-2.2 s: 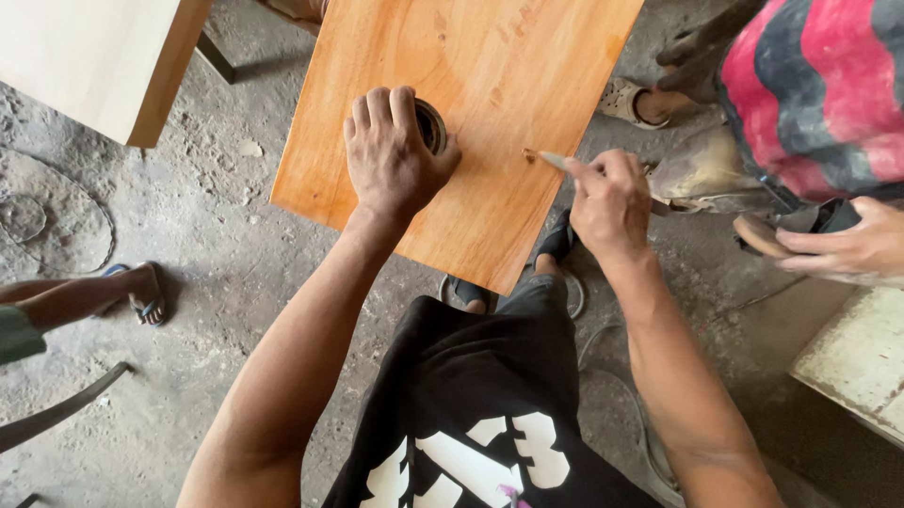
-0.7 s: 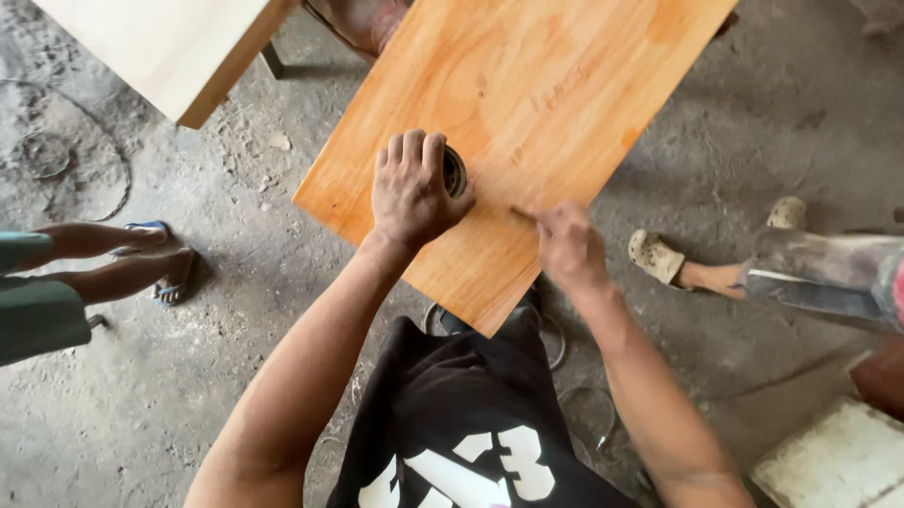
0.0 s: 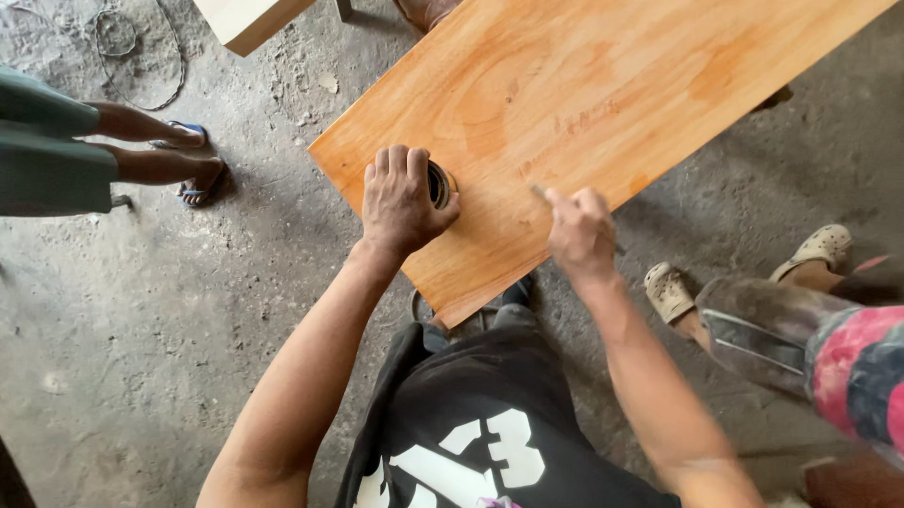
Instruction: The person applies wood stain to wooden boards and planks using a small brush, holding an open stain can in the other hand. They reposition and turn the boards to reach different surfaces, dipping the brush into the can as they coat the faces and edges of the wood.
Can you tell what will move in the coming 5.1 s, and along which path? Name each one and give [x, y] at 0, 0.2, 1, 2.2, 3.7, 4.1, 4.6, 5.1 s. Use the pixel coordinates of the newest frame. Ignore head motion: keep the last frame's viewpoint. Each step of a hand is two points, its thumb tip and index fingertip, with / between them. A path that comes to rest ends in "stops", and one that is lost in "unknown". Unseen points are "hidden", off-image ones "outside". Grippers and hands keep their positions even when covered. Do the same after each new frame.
small yellow stain can: [439, 186] [441, 185] [443, 188] [446, 189] [468, 199] [477, 192] [464, 181] [437, 162]
small thin brush: [548, 199] [563, 168] [520, 129] [510, 118] [604, 340] [584, 328] [611, 297] [720, 317]
left hand: [451, 198]/[422, 162] [451, 193]/[426, 160] [454, 197]/[427, 162] [458, 197]/[432, 167] [473, 215]/[473, 158] [477, 213]/[477, 172] [464, 204]/[468, 145] [456, 175]/[421, 122]
right hand: [560, 202]/[551, 187] [567, 181]/[560, 164] [528, 140]/[513, 128] [519, 128]/[509, 114] [607, 358]/[613, 341] [591, 347]/[595, 329] [622, 315]/[625, 299] [732, 331]/[732, 315]

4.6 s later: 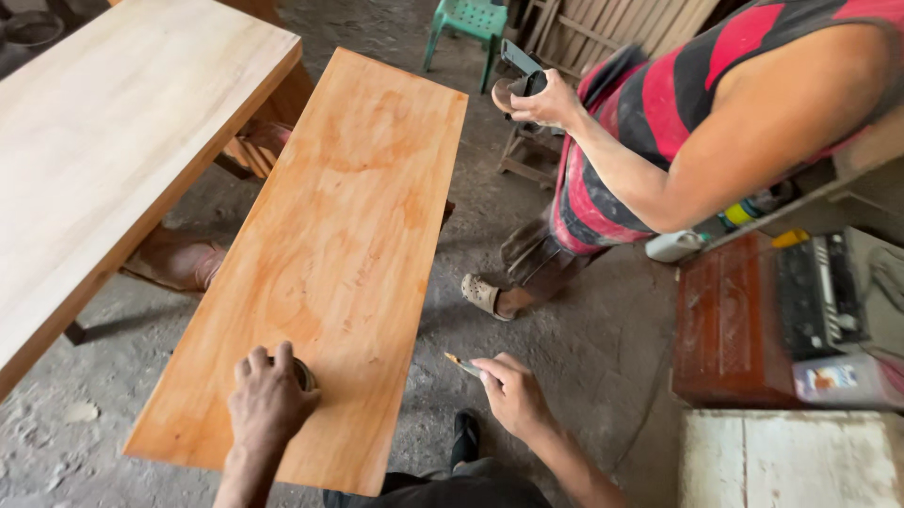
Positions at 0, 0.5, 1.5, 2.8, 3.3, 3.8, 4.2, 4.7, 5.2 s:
small yellow stain can: [302, 377] [267, 381] [393, 340] [409, 319] [404, 250] [370, 257] [373, 255] [384, 244] [388, 242]
small thin brush: [469, 368] [533, 330] [533, 282] [532, 281] [501, 223] [479, 212] [459, 229] [455, 239] [445, 250]
left hand: [315, 395]/[288, 348] [292, 378]/[232, 359] [410, 352]/[380, 310] [434, 328]/[399, 295] [416, 264]/[395, 229] [382, 248]/[361, 246] [377, 242]/[360, 245] [388, 237]/[377, 236] [392, 234]/[380, 235]
right hand: [485, 373]/[478, 363] [545, 332]/[537, 324] [545, 285]/[535, 274] [546, 283]/[535, 274] [513, 224]/[504, 217] [489, 212]/[480, 207] [470, 231]/[463, 226] [464, 241]/[454, 235] [454, 248]/[444, 248]

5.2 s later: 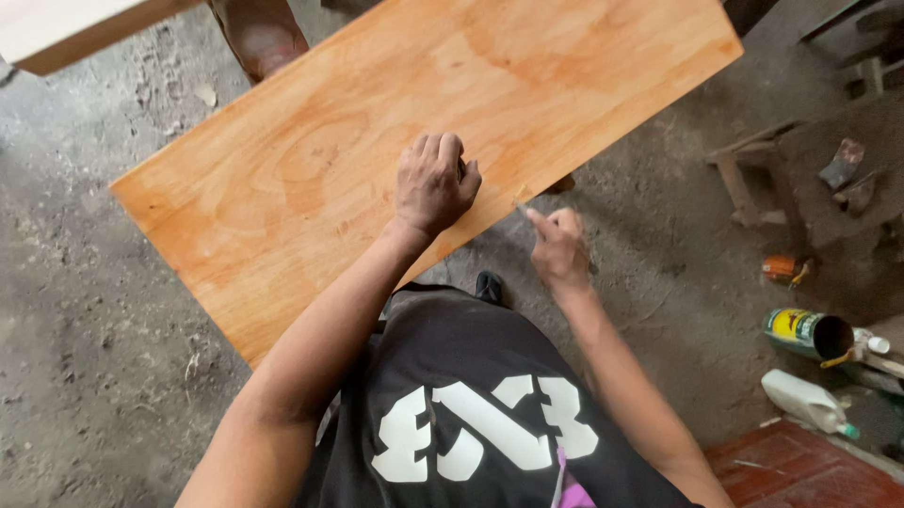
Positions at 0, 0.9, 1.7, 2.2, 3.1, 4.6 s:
small yellow stain can: [460, 171] [436, 187] [248, 353] [210, 374] [191, 405] [515, 289]
small thin brush: [528, 214] [519, 208] [398, 194] [408, 138] [305, 246] [617, 264]
left hand: [472, 165]/[457, 157] [436, 221]/[435, 170] [277, 359]/[212, 343] [247, 379]/[182, 359] [232, 402]/[167, 394] [518, 310]/[499, 258]
right hand: [538, 220]/[530, 211] [525, 223]/[517, 207] [408, 196]/[398, 188] [410, 137]/[401, 125] [324, 248]/[313, 244] [627, 275]/[625, 261]

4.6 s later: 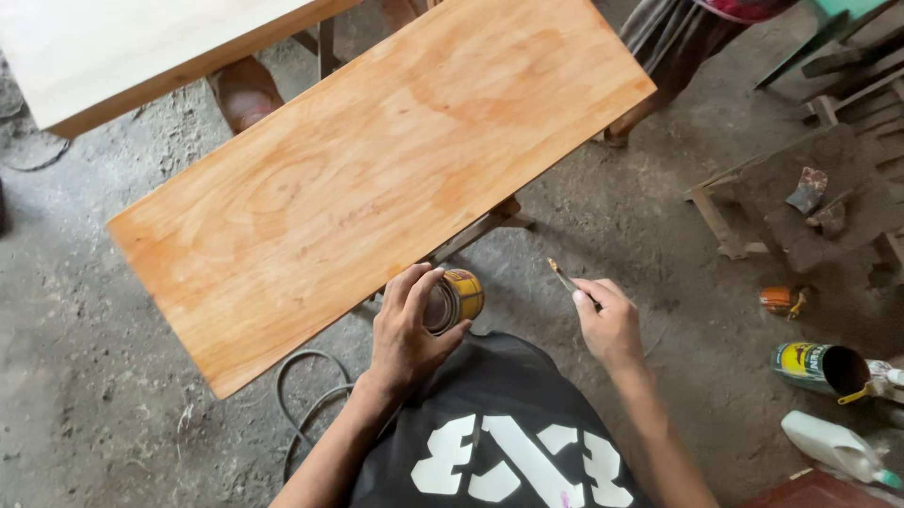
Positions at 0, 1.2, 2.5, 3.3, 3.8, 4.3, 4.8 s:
small yellow stain can: [452, 299] [478, 178] [813, 242] [815, 240] [815, 240] [815, 240] hidden
small thin brush: [568, 282] [567, 156] [824, 243] [839, 222] [827, 245] hidden hidden
orange-stained wooden board: [388, 176] [388, 176] [388, 176] [388, 176] [388, 176] [388, 176] [410, 155]
left hand: [463, 324]/[437, 271] [503, 202]/[454, 158] [720, 246]/[709, 204] [684, 276]/[668, 236] [661, 282]/[642, 248] [581, 287]/[550, 265] [388, 259]/[398, 268]
right hand: [578, 292]/[575, 279] [581, 165]/[571, 150] [788, 236]/[837, 240] [840, 230]/[843, 218] [836, 233]/[836, 236] [760, 187]/[762, 189] [602, 103]/[575, 124]

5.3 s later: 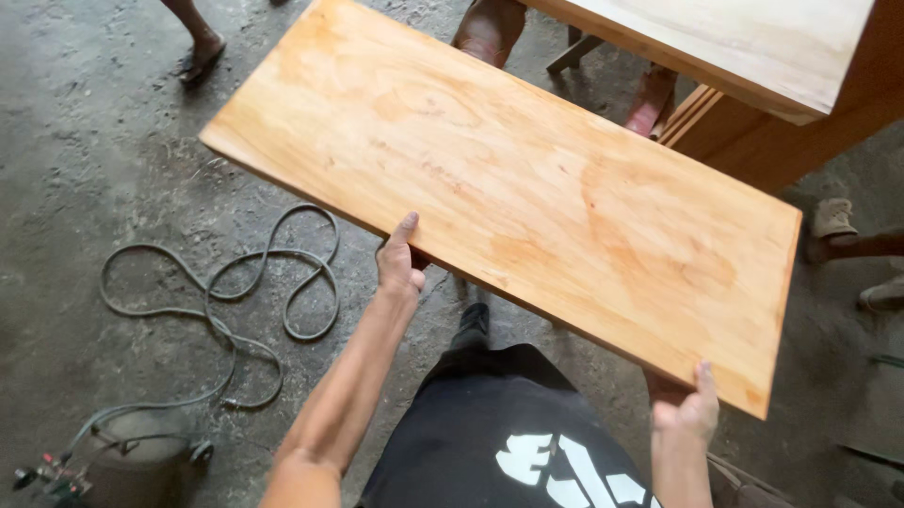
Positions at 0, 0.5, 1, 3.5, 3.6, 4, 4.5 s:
small thin brush: hidden hidden hidden outside outside [822, 432] [882, 235]
orange-stained wooden board: [516, 198] [548, 227] [534, 84] hidden hidden [628, 102] [576, 87]
left hand: [415, 215]/[418, 222] [385, 190]/[398, 189] [414, 117]/[448, 101] unknown
right hand: [710, 358]/[703, 350] [765, 380]/[803, 398] [778, 147]/[770, 145] outside outside [807, 449]/[819, 443] [875, 266]/[902, 240]

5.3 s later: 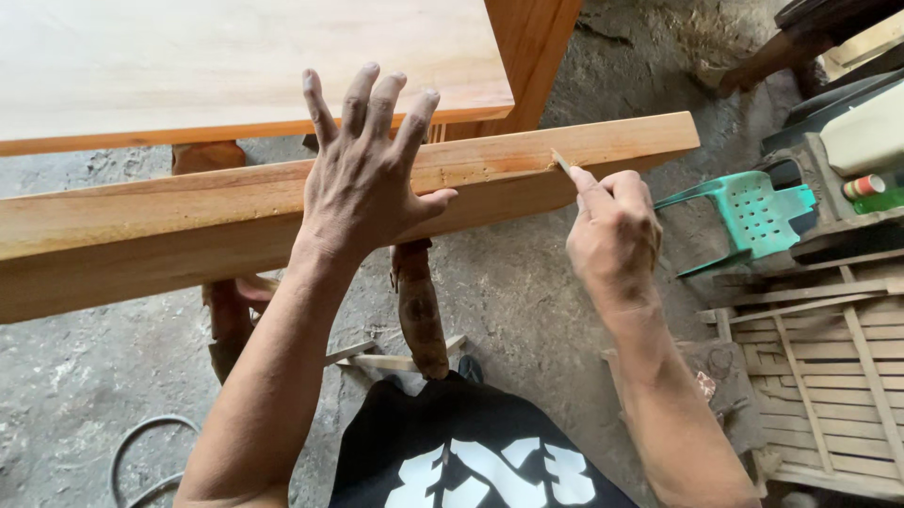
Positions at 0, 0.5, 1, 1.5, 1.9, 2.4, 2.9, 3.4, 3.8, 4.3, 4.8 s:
small thin brush: [568, 169] [548, 179] [578, 173] [546, 178] [579, 181] [574, 181] [599, 172] [620, 173] [622, 173] [508, 187] [494, 177]
orange-stained wooden board: [311, 219] [310, 219] [310, 222] [310, 225] [309, 223] [311, 223] [311, 222] [305, 227] [304, 231] [299, 227] [281, 224]
left hand: [448, 204]/[427, 94] [450, 202]/[430, 93] [451, 202]/[430, 97] [452, 201]/[431, 93] [451, 203]/[429, 96] [451, 204]/[430, 99] [450, 202]/[428, 96] [448, 211]/[426, 103] [448, 215]/[429, 108] [460, 181]/[416, 77] [470, 162]/[416, 59]
right hand: [581, 194]/[577, 171] [574, 202]/[569, 181] [587, 203]/[582, 178] [579, 198]/[567, 175] [601, 211]/[593, 184] [589, 207]/[585, 184] [601, 198]/[595, 178] [635, 200]/[631, 178] [635, 198]/[630, 180] [535, 214]/[525, 196] [518, 202]/[510, 183]

